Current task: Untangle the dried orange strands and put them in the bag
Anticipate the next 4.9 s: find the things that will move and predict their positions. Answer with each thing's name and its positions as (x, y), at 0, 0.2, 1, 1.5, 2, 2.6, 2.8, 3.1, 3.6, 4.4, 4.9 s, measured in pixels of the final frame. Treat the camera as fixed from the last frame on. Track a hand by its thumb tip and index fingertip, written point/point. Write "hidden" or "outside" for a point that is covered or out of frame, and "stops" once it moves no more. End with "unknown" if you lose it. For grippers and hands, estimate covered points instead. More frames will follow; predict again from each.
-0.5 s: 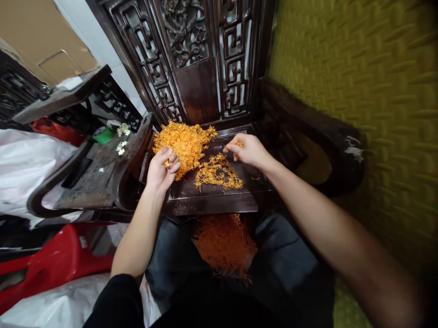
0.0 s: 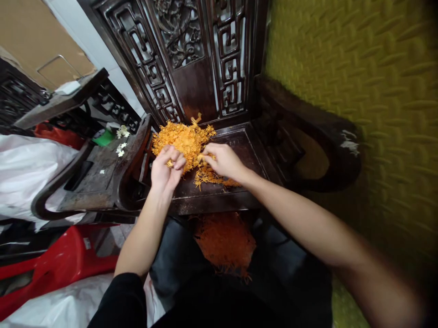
orange branched sprig: (186, 155) (167, 157) (197, 155) (203, 155) (196, 160) (192, 161) (186, 163) (147, 164) (222, 228) hidden hidden
tangled orange sprig clump: (214, 177) (214, 177) (214, 177) (214, 177) (214, 177) (214, 177) (214, 177) (214, 177) (214, 177) (225, 171) (206, 136)
handful of orange florets: (207, 159) (232, 146) (211, 167) (213, 164) (244, 139) (209, 160) (208, 163) (212, 174) (250, 139) (249, 141) (244, 142)
left hand: (174, 146)/(164, 153) (166, 147)/(157, 155) (192, 155)/(183, 158) (201, 157)/(191, 158) (198, 159)/(189, 160) (196, 151)/(193, 146) (190, 151)/(186, 147) (169, 149)/(171, 138) (218, 252)/(230, 247) (225, 174)/(225, 173) (196, 128)/(198, 122)
right hand: (204, 157)/(206, 159) (224, 146)/(224, 150) (200, 147)/(203, 161) (200, 143)/(205, 157) (234, 124)/(235, 134) (194, 164)/(196, 169) (196, 164)/(202, 174) (207, 177)/(212, 185) (244, 122)/(248, 134) (241, 134)/(247, 135) (238, 135)/(237, 141)

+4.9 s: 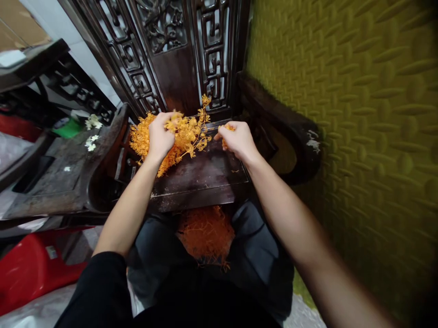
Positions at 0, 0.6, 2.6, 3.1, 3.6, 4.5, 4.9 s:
tangled orange sprig clump: (188, 130) (174, 110) hidden hidden (177, 180) (198, 159) (201, 161)
handful of orange florets: (225, 138) (233, 129) (86, 259) (98, 255) hidden hidden hidden
left hand: (178, 120)/(180, 115) (165, 108)/(169, 108) unknown
right hand: (219, 131)/(219, 136) (233, 116)/(230, 126) (79, 273)/(96, 253) (96, 251)/(97, 245) (127, 154)/(118, 130) (204, 124)/(202, 137) (194, 128)/(204, 143)

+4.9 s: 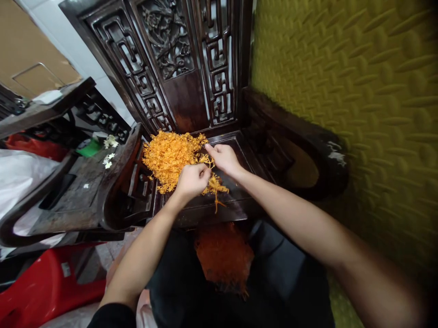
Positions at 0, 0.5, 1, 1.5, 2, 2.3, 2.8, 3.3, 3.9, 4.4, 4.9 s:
tangled orange sprig clump: (213, 178) (206, 186) (216, 205) (205, 193) (197, 174) (201, 176) (205, 181) (208, 181) (193, 185) (198, 184) (194, 181)
handful of orange florets: hidden (239, 153) (239, 156) (238, 158) hidden hidden hidden hidden (239, 154) (232, 152) (214, 175)
left hand: (210, 168)/(204, 179) (205, 171)/(198, 181) (217, 188)/(208, 195) (198, 167)/(197, 170) (193, 161)/(190, 162) (199, 161)/(200, 157) (211, 168)/(206, 165) (213, 163)/(209, 163) (194, 167)/(188, 168) (201, 172)/(192, 174) (187, 160)/(188, 163)
right hand: (204, 144)/(214, 158) (234, 134)/(238, 146) (206, 159)/(216, 174) (232, 136)/(237, 152) (195, 181)/(196, 162) (203, 159)/(203, 162) (204, 152)/(210, 164) (209, 153)/(217, 165) (238, 135)/(238, 141) (224, 142)/(233, 151) (199, 179)/(198, 167)

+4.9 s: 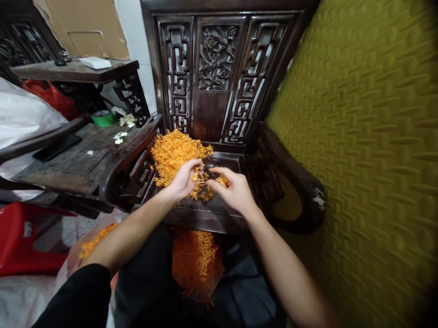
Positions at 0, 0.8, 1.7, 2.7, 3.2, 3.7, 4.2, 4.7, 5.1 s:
tangled orange sprig clump: (201, 180) (188, 182) (217, 182) (216, 159) (175, 143) (212, 160) (203, 159) (208, 161) (188, 155)
handful of orange florets: (222, 181) (239, 176) (229, 174) (228, 174) (264, 173) (259, 166) (255, 161) (227, 176) (241, 176)
left hand: (202, 161)/(201, 164) (190, 158)/(185, 155) (217, 179)/(212, 160) (218, 171)/(203, 152) (185, 152)/(169, 134) (207, 172)/(199, 152) (201, 170)/(194, 151) (203, 171)/(197, 151) (187, 164)/(181, 145)
right hand: (209, 180)/(209, 170) (237, 169)/(232, 171) (216, 168)/(219, 176) (216, 169)/(216, 178) (268, 153)/(261, 153) unknown

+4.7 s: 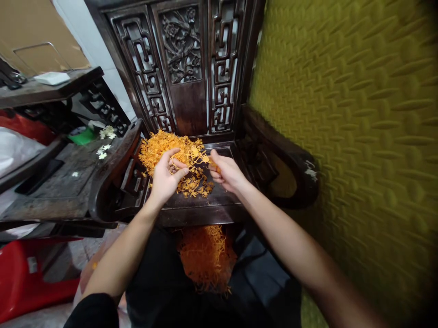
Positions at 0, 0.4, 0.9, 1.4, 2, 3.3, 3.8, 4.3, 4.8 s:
tangled orange sprig clump: (194, 159) (172, 156) (196, 180) (215, 250) hidden hidden hidden hidden hidden
orange branched sprig: (196, 184) (196, 184) (196, 184) (196, 184) (196, 180) (156, 148) (180, 171) (163, 166) (200, 171)
handful of orange florets: (216, 169) (231, 165) (215, 167) (225, 161) (240, 162) (237, 145) hidden hidden hidden
left hand: (190, 169)/(181, 150) (172, 166)/(163, 148) (193, 188)/(198, 170) (209, 277)/(224, 256) (196, 174)/(194, 176) (149, 145)/(144, 142) (161, 150)/(158, 149) (134, 152)/(127, 154) (179, 154)/(171, 147)
right hand: (207, 151)/(206, 162) (224, 154)/(224, 153) (200, 172)/(207, 177) (220, 158)/(218, 160) (246, 135)/(238, 155) (229, 136)/(228, 130) (188, 184)/(186, 169) (204, 176)/(198, 172) (206, 162)/(207, 169)

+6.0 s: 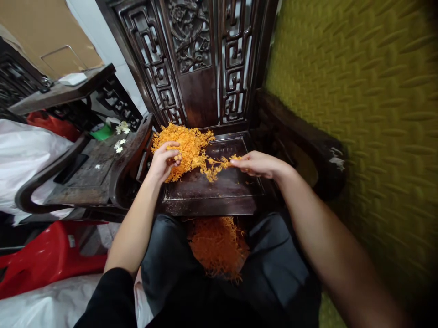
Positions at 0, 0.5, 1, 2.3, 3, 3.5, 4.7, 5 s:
orange branched sprig: (203, 164) (179, 159) (206, 162) (201, 177) (199, 176) (203, 178) (204, 179) (206, 181)
handful of orange florets: (237, 160) (250, 150) hidden (224, 154) (247, 148) (242, 158) (221, 156) (218, 155)
left hand: (178, 153)/(177, 146) (176, 145)/(178, 144) (176, 137)/(187, 132) (205, 157)/(196, 160) (200, 158)/(190, 160) (202, 150)/(202, 158) (202, 153)/(199, 158) (201, 152)/(198, 160)
right hand: (230, 160)/(245, 166) (251, 128)/(247, 143) (201, 153)/(204, 157) (210, 154)/(210, 156) (234, 148)/(235, 142) (228, 158)/(233, 161) (203, 151)/(207, 160) (206, 146)/(210, 156)

